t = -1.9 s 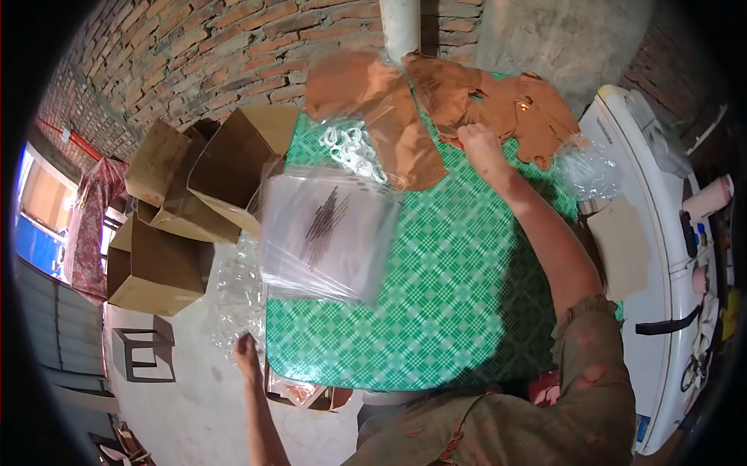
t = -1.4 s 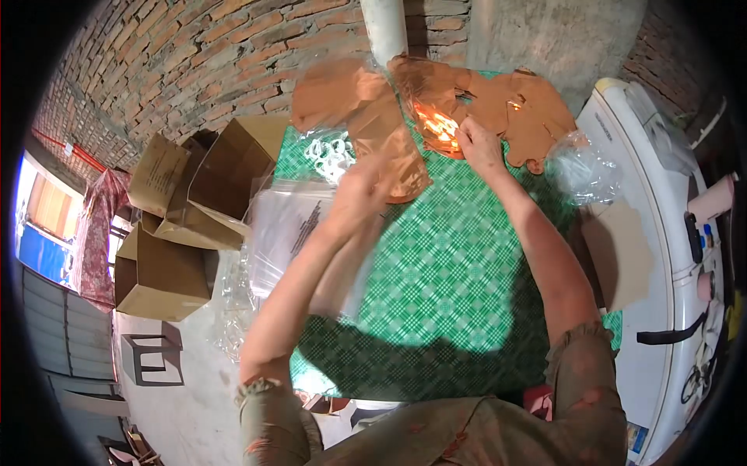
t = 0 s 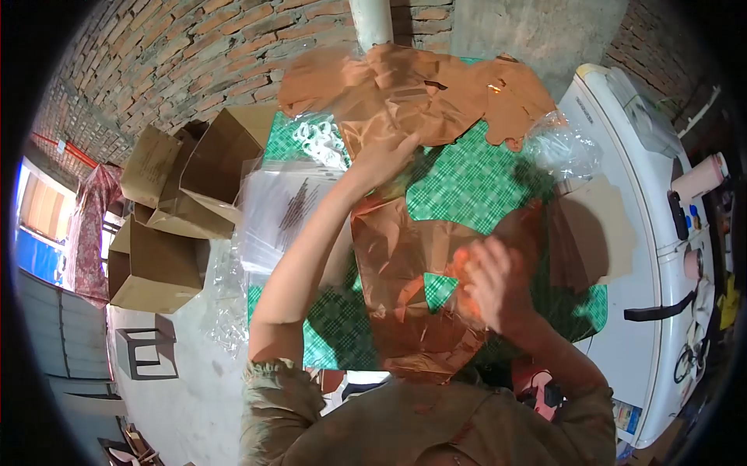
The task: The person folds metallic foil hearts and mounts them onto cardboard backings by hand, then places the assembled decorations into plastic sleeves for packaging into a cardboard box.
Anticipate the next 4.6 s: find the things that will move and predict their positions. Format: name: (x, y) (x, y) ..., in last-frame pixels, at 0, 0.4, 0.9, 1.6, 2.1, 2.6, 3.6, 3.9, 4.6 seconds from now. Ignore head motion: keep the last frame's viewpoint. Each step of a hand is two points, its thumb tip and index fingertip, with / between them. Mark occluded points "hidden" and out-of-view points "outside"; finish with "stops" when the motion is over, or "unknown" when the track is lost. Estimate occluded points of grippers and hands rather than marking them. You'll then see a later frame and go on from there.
copper foil balloon with triangular cutout: (418, 277) (411, 294) (408, 293) (390, 281) stops
copper foil balloon with rounded end: (382, 126) (366, 135) (366, 135) (357, 119) stops
left hand: (422, 140)/(408, 144) (379, 230)/(365, 181) (348, 191)/(342, 189) (366, 174)/(366, 150) (381, 153)/(376, 147) (375, 146)/(372, 148) (364, 135)/(373, 145) (367, 139)/(372, 146) (364, 137)/(366, 144)
right hand: (468, 291)/(468, 259) (468, 287)/(477, 251) (462, 285)/(473, 248) (404, 166)/(398, 161) (391, 144)/(395, 140) (391, 135)/(396, 137) (398, 139)/(402, 133) (386, 135)/(385, 122) (402, 168)/(406, 163)

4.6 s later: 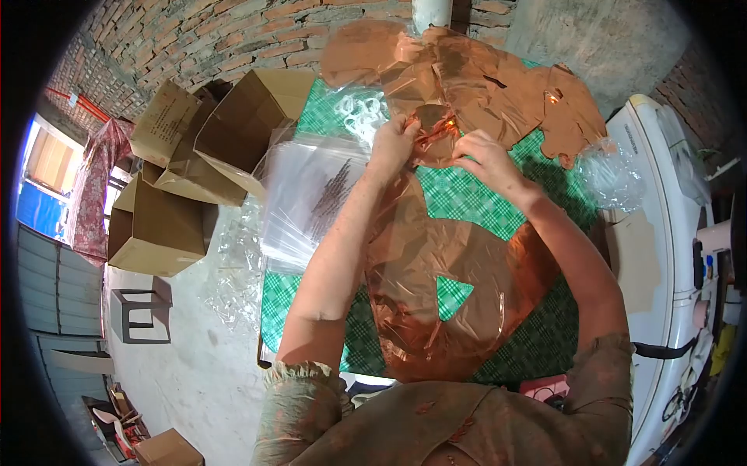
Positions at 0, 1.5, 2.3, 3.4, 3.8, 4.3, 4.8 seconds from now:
right hand: (456, 166)/(461, 161) (443, 124)/(448, 124) (441, 129)/(438, 115) (448, 125)/(441, 117) (452, 135)/(450, 126) (448, 139)/(451, 135) (453, 132)/(446, 125)

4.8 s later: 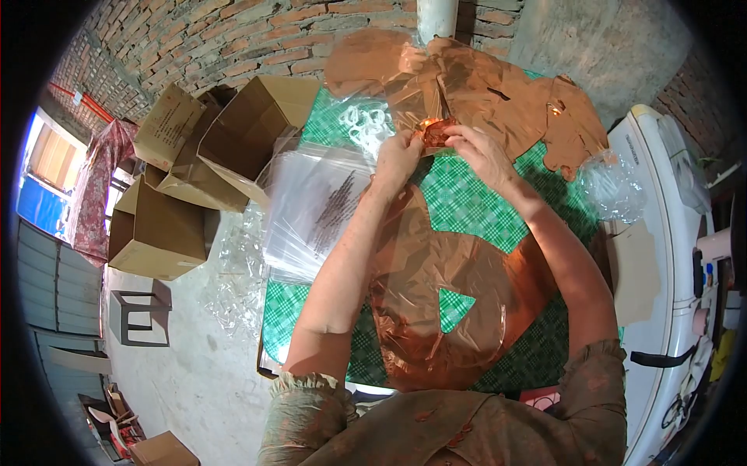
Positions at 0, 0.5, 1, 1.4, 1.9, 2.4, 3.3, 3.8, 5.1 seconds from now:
copper foil balloon with rounded end: (424, 110) (422, 104) (423, 103) (420, 95) (418, 88) (327, 17) (130, 242) (130, 285) (65, 197)
copper foil balloon with rounded end: hidden hidden hidden hidden hidden (407, 100) (369, 158) (358, 166) (398, 75)
left hand: (418, 135)/(415, 149) (434, 134)/(425, 131) (429, 134)/(413, 124) (431, 129)/(416, 123) (425, 104)/(413, 100) outside/(263, 3) (67, 259)/(68, 259) (86, 278)/(86, 280) unknown
right hand: (457, 144)/(450, 137) (446, 158)/(438, 145) (440, 161)/(440, 136) (437, 166)/(438, 137) (433, 171)/(439, 131) (428, 172)/(434, 139) (430, 163)/(439, 133) (391, 163)/(374, 159) (294, 183)/(279, 51)

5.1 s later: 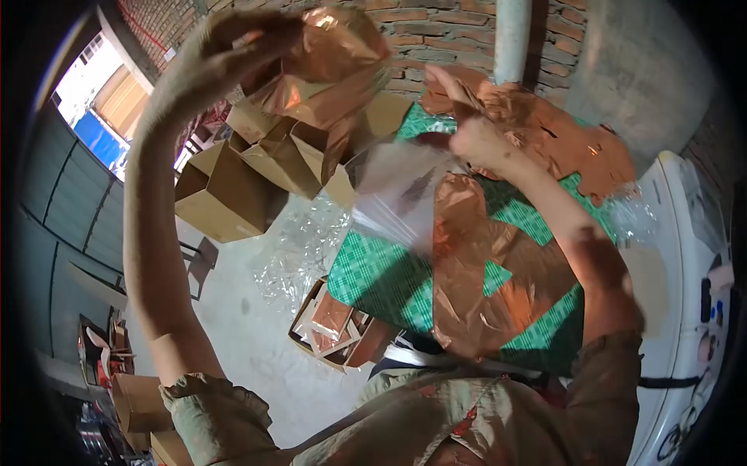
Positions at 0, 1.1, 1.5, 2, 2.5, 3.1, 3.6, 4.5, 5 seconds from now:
copper foil balloon with rounded end: (322, 72) (502, 266) (523, 277) (513, 282) (513, 279) (515, 279) (511, 280) (509, 272) (509, 272)
copper foil balloon with rounded end: (476, 105) (492, 143) stops
left hand: (284, 37)/(295, 26) (398, 315)/(407, 317) (465, 358)/(462, 377) (453, 351)/(459, 366) (433, 341)/(434, 330) (452, 332)/(467, 307) stops
right hand: (419, 138)/(427, 68) (577, 178)/(579, 180) (517, 193)/(520, 187) (511, 196)/(512, 195) (509, 194)/(510, 191) (511, 195)/(514, 196) (515, 197)/(516, 189) (589, 188)/(591, 184) (584, 186)/(591, 186)

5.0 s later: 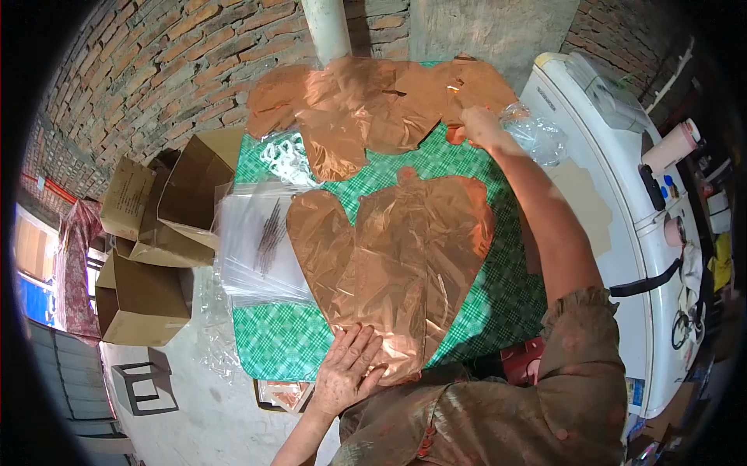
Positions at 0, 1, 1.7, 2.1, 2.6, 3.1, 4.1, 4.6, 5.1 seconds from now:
copper animal-shaped foil balloon: (476, 96) (477, 93) (435, 127) (337, 191) (130, 223) (194, 224) (389, 281) (423, 301) (415, 290)
copper animal-shaped foil balloon: hidden hidden (511, 51) (418, 87) (443, 113) (449, 107) stops
right hand: (457, 132)/(465, 129) (474, 41)/(476, 40) unknown

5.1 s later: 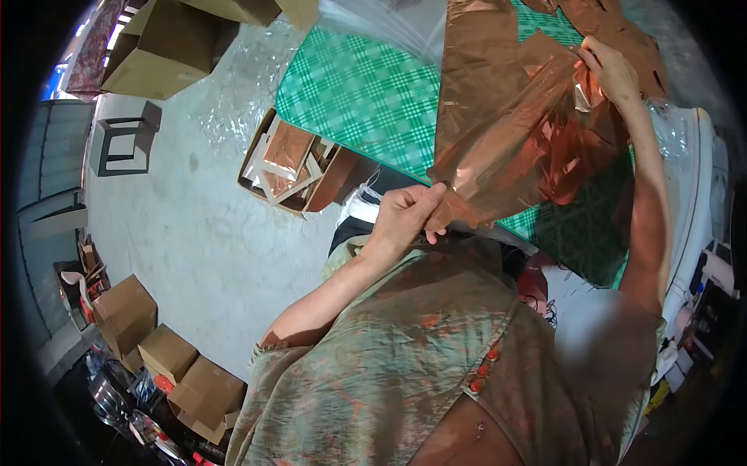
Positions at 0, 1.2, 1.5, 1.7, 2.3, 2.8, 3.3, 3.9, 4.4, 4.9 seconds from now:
left hand: (440, 184)/(440, 215) (441, 196)/(445, 213) (439, 197)/(444, 208) (438, 196)/(442, 206) (457, 231)/(448, 245) (435, 183)/(440, 211) (434, 179)/(433, 208) (429, 174)/(435, 208) (456, 212)/(441, 220) (443, 200)/(433, 218)
right hand: (581, 49)/(586, 49) (574, 47)/(575, 46) (572, 47)/(573, 45) (572, 47)/(573, 46) (579, 56)/(581, 56) (573, 52)/(573, 51) stops

